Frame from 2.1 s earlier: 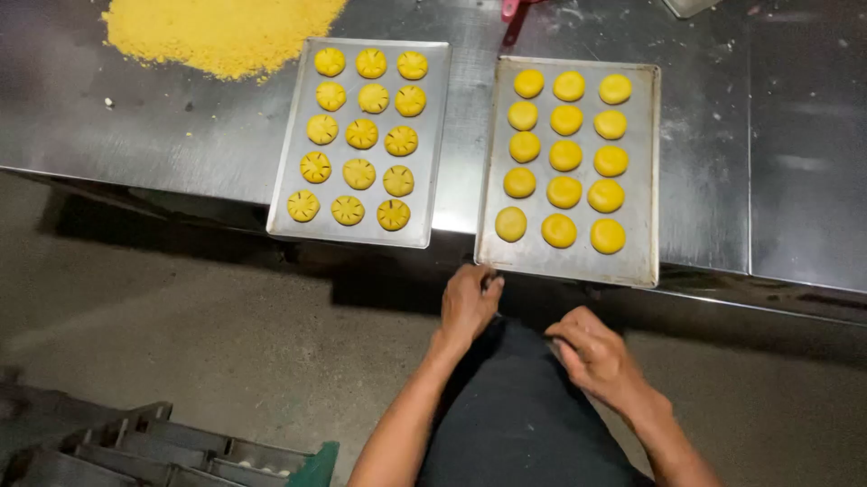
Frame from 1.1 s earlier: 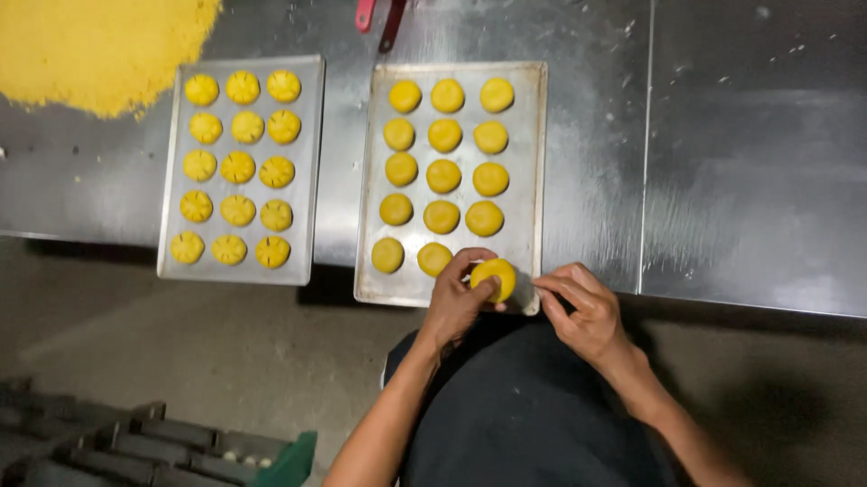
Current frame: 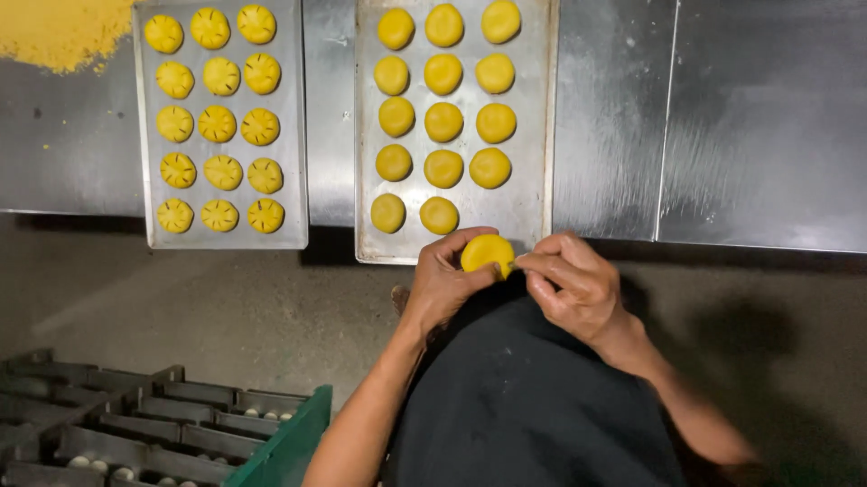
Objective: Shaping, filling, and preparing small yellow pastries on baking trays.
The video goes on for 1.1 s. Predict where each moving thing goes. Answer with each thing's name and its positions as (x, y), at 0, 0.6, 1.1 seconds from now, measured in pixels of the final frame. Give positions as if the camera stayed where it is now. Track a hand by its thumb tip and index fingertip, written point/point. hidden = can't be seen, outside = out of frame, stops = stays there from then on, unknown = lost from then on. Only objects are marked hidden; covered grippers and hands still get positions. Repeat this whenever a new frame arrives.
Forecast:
right hand: (533, 269)/(523, 257) (549, 264)/(541, 256) (549, 264)/(543, 256)

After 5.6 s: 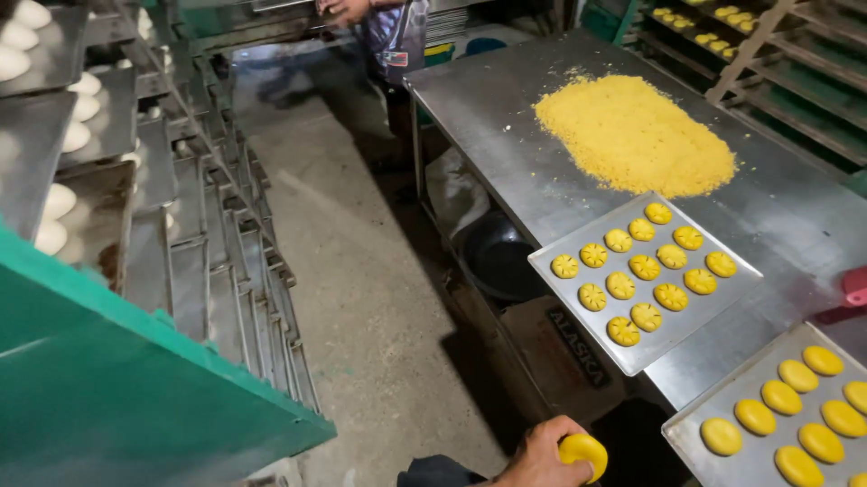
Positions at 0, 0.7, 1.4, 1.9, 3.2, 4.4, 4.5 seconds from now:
round yellow pastry: (583, 456) (578, 463) (594, 471) (645, 485) outside outside outside
left hand: (588, 457)/(583, 437) (584, 471)/(578, 450) (601, 483)/(597, 459) outside/(647, 467) outside outside outside

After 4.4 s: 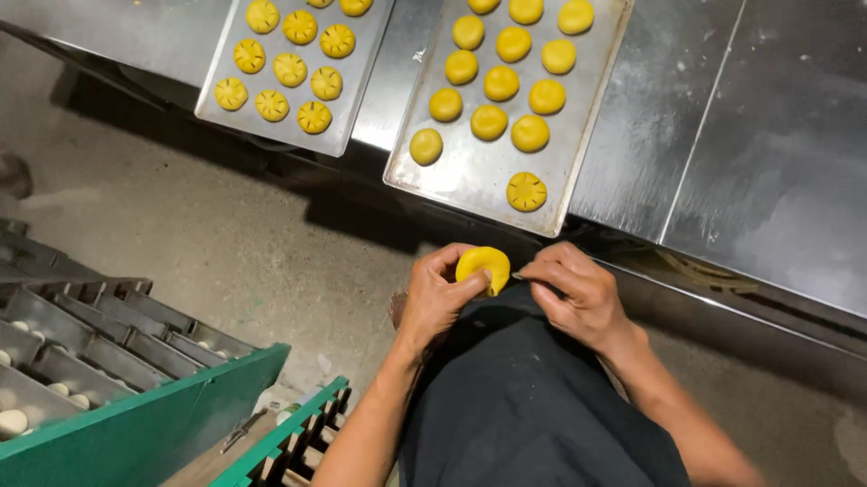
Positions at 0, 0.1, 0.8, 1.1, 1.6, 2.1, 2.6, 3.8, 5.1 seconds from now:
round yellow pastry: (482, 269) (480, 268) (480, 266) (483, 264) (476, 268) (466, 216) (476, 179) (492, 176) (492, 176)
round yellow pastry: (425, 146) (425, 146) (425, 146) (425, 146) (425, 146) (425, 146) (425, 146) (424, 200) (323, 248)
small metal blade: (516, 276) (521, 279) (525, 279) (515, 278) (519, 279) (573, 272) (608, 272) (472, 242) (363, 270)
left hand: (488, 275)/(489, 257) (484, 274)/(486, 259) (483, 272)/(488, 257) (488, 271)/(489, 246) (482, 273)/(485, 258) (471, 222)/(469, 209) (477, 178)/(468, 171) (433, 204)/(436, 174) (363, 264)/(377, 246)
right hand: (537, 284)/(527, 272) (540, 286)/(530, 274) (545, 288)/(534, 275) (536, 291)/(528, 276) (538, 290)/(528, 276) (581, 280)/(580, 270) (616, 281)/(618, 270) (482, 252)/(479, 242) (378, 285)/(368, 271)

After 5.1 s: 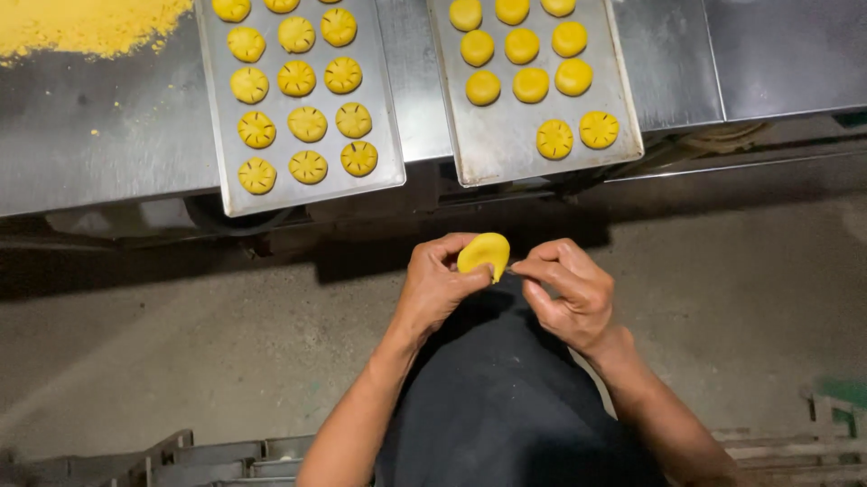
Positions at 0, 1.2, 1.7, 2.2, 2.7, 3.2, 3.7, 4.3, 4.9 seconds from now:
round yellow pastry: (484, 257) (486, 253) (495, 244) (515, 140) (509, 144) (503, 160) stops
round yellow pastry: (573, 77) (573, 77) (573, 77) (573, 77) (573, 77) (573, 77) (552, 188) (481, 262) (483, 278)
small metal blade: (509, 269) (502, 269) (511, 246) (602, 170) (651, 119) (660, 132) (586, 199) (511, 270) (521, 281)
left hand: (491, 270)/(492, 248) (488, 262)/(492, 248) (493, 257)/(496, 241) (505, 159)/(489, 147) (493, 171)/(465, 161) (551, 112)/(540, 94) (550, 196)/(547, 176) (491, 274)/(492, 253) (494, 289)/(495, 266)
right hand: (530, 278)/(521, 265) (523, 278)/(515, 264) (531, 256)/(526, 244) (616, 179)/(613, 165) (660, 126)/(661, 113) (672, 141)/(674, 128) (601, 210)/(600, 195) (529, 277)/(523, 264) (537, 290)/(529, 277)

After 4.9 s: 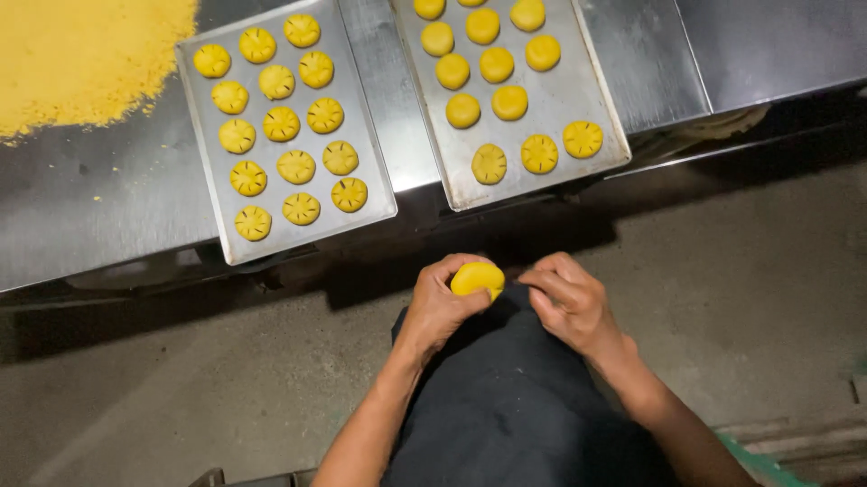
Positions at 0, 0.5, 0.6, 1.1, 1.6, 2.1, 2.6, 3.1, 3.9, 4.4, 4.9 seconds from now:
round yellow pastry: (477, 281) (476, 266) (480, 270) (485, 261) (509, 259) (513, 150) (547, 99) (558, 81) stops
round yellow pastry: (509, 103) (509, 103) (509, 103) (509, 103) (509, 103) (509, 103) (509, 103) (509, 103) (490, 150) (530, 160) (557, 165)
small metal blade: (515, 280) (514, 278) (502, 284) (506, 265) (529, 261) (601, 238) (662, 163) (669, 130) (551, 151) (556, 168) (575, 182)
left hand: (490, 291)/(490, 268) (485, 280)/(488, 261) (487, 280)/(490, 257) (488, 273)/(492, 252) (503, 268)/(511, 253) (493, 165)/(494, 148) (526, 116)/(513, 102) (495, 116)/(476, 110) (499, 165)/(489, 148) (532, 177)/(529, 156) (556, 182)/(554, 160)
right hand: (532, 288)/(522, 276) (530, 286)/(522, 275) (524, 286)/(515, 274) (526, 274)/(517, 264) (546, 266)/(539, 255) (608, 247)/(606, 237) (671, 168)/(671, 157) (677, 137)/(677, 125) (568, 161)/(561, 150) (574, 174)/(572, 159) (589, 194)/(587, 180)

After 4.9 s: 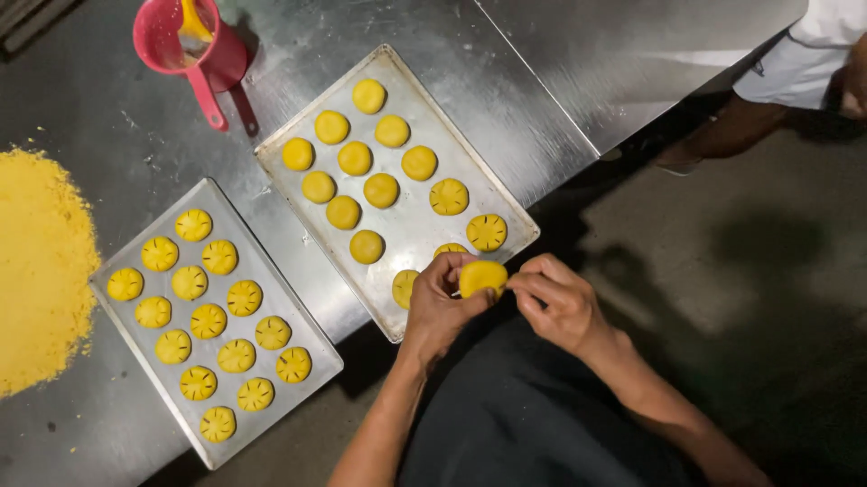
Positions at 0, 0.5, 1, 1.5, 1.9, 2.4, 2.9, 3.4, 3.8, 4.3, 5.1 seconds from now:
round yellow pastry: (448, 196) (448, 196) (448, 196) (448, 196) (448, 196) (448, 196) (448, 196) (465, 185) (467, 180) (460, 181) (460, 181)
round yellow pastry: (482, 280) (485, 284) (487, 268) (491, 281) (490, 284) (450, 270) (425, 211) (412, 220) (412, 220) (421, 215) (432, 213)
small metal blade: (507, 285) (525, 291) (525, 281) (521, 287) (517, 281) (546, 274) (541, 276) (549, 272) (552, 277) (545, 279) (540, 281)
left hand: (489, 292)/(481, 264) (488, 288)/(487, 269) (493, 282)/(489, 262) (495, 283)/(492, 266) (496, 284)/(496, 273) (450, 269)/(450, 258) (426, 209)/(410, 203) (454, 188)/(440, 177) (460, 176)/(456, 166) (411, 214)/(404, 204) (418, 208)/(414, 211)
right hand: (524, 290)/(516, 283) (538, 288)/(532, 282) (542, 285)/(535, 278) (540, 288)/(534, 279) (534, 289)/(525, 281) (553, 277)/(547, 270) (551, 278)/(546, 270) (559, 273)/(554, 266) (562, 278)/(558, 270) (556, 282)/(552, 273) (552, 285)/(546, 278)

